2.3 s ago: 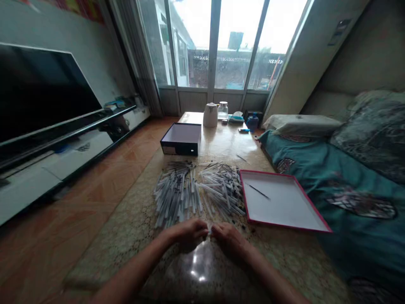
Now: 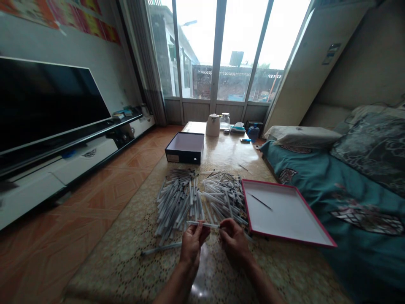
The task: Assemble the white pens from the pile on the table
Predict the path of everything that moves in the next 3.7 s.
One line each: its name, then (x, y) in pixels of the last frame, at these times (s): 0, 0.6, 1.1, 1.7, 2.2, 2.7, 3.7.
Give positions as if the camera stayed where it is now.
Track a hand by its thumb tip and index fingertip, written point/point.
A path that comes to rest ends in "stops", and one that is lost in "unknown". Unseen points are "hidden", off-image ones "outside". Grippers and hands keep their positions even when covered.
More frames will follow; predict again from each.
white pen: (203, 224) (203, 225) (202, 224) (203, 225) (203, 224) (202, 225) (206, 211)
left hand: (203, 223)/(202, 223) (202, 223)/(202, 222) (202, 223)/(202, 222) (202, 223)/(202, 222) (203, 223)/(202, 223) (200, 222)/(200, 223) (205, 208)/(206, 211)
right hand: (219, 230)/(221, 227) (218, 227)/(218, 223) (220, 225)/(218, 232) (219, 227)/(217, 228) (220, 228)/(218, 230) (222, 228)/(223, 223) (252, 196)/(252, 200)

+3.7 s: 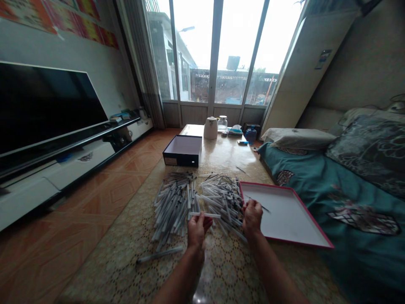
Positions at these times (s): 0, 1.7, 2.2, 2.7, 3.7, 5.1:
white pen: (159, 255) (210, 239) (212, 242) (208, 237) (201, 227) (201, 228)
left hand: (203, 211)/(204, 215) (209, 244)/(209, 246) unknown
right hand: (250, 198)/(249, 203) (215, 245)/(213, 246) (216, 248)/(213, 249) (231, 234)/(230, 240) (217, 228)/(217, 241) (218, 233)/(217, 233)

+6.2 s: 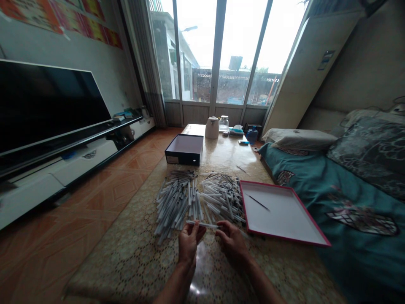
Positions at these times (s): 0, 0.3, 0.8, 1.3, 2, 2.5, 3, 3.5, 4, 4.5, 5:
white pen: (202, 225) (202, 224) (202, 224) (195, 217) hidden hidden hidden hidden hidden hidden hidden
white pen: hidden hidden hidden hidden hidden hidden (209, 211) (212, 233) (212, 237) (208, 225) (199, 221)
thin pen refill: hidden hidden hidden (221, 220) (239, 200) hidden hidden hidden hidden hidden hidden
left hand: (199, 222)/(198, 223) (199, 222)/(198, 224) (199, 222)/(197, 223) (192, 215)/(190, 217) (202, 204)/(199, 200) (188, 196)/(194, 195) (208, 215)/(212, 210) (210, 237)/(210, 237) (208, 243)/(208, 243) (212, 228)/(214, 231) (195, 217)/(195, 216)
right hand: (218, 228)/(216, 229) (218, 228)/(217, 231) (218, 227)/(219, 230) (227, 221)/(228, 224) (236, 199)/(236, 200) (228, 220)/(226, 221) (226, 222)/(223, 222) (217, 237)/(215, 241) unknown

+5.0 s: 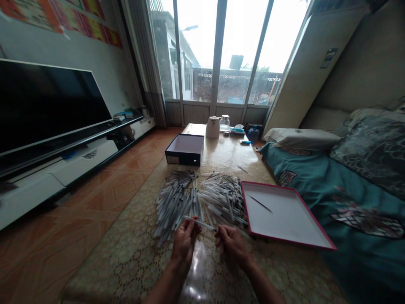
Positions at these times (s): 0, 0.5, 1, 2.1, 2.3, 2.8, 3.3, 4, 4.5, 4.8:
white pen: (200, 223) (202, 227) (202, 228) (202, 228) (201, 228) (202, 228) (202, 228) (200, 227) (205, 212) hidden
left hand: (196, 219)/(195, 217) (198, 225)/(197, 224) (198, 226)/(198, 226) (198, 226)/(198, 226) (198, 226)/(198, 226) (198, 226)/(198, 226) (198, 226)/(198, 226) (196, 226)/(196, 225) (201, 209)/(202, 211) (209, 203)/(207, 201)
right hand: (219, 225)/(217, 236) (220, 226)/(220, 239) (217, 233)/(217, 233) (220, 229)/(218, 239) (218, 231)/(217, 229) (220, 229)/(216, 237) (219, 231)/(218, 237) (223, 229)/(224, 232) (248, 204)/(248, 205) (242, 196)/(242, 193)

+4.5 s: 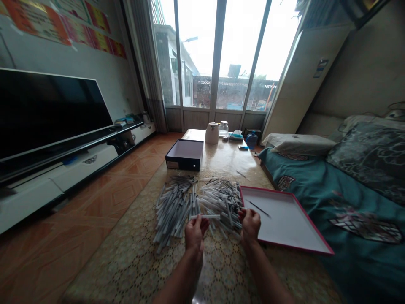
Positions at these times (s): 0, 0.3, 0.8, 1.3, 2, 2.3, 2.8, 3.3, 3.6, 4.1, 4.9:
white pen: hidden hidden (180, 209) (201, 232) (207, 237) (211, 240) (212, 247) (205, 241) (201, 230) (200, 233) (202, 234)
left hand: (201, 214)/(202, 216) (208, 208)/(207, 206) (188, 217)/(188, 216) (201, 227)/(198, 231) (205, 242)/(209, 235) (207, 243)/(208, 242) (204, 254)/(209, 251) (203, 241)/(197, 247) (204, 230)/(206, 235) (198, 226)/(198, 226) (199, 234)/(198, 232)
right hand: (247, 209)/(247, 210) (241, 201)/(241, 198) (235, 225)/(233, 220) (223, 240)/(219, 238) (217, 244)/(214, 240) (215, 245)/(211, 244) (215, 251)/(216, 253) (223, 244)/(222, 249) (230, 232)/(226, 233) (235, 206)/(232, 202) (220, 237)/(219, 248)

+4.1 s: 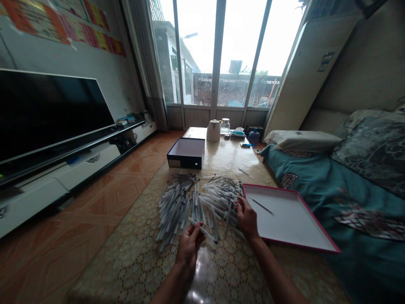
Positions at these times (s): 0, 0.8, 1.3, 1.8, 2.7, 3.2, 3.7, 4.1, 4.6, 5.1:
right hand: (238, 204)/(235, 200) (223, 235)/(222, 246) (224, 234)/(222, 241) (223, 236)/(221, 242) (224, 235)/(221, 243) (223, 236)/(221, 233) (224, 235)/(221, 243) (224, 235)/(221, 242) (223, 236)/(220, 236) (224, 236)/(220, 232)

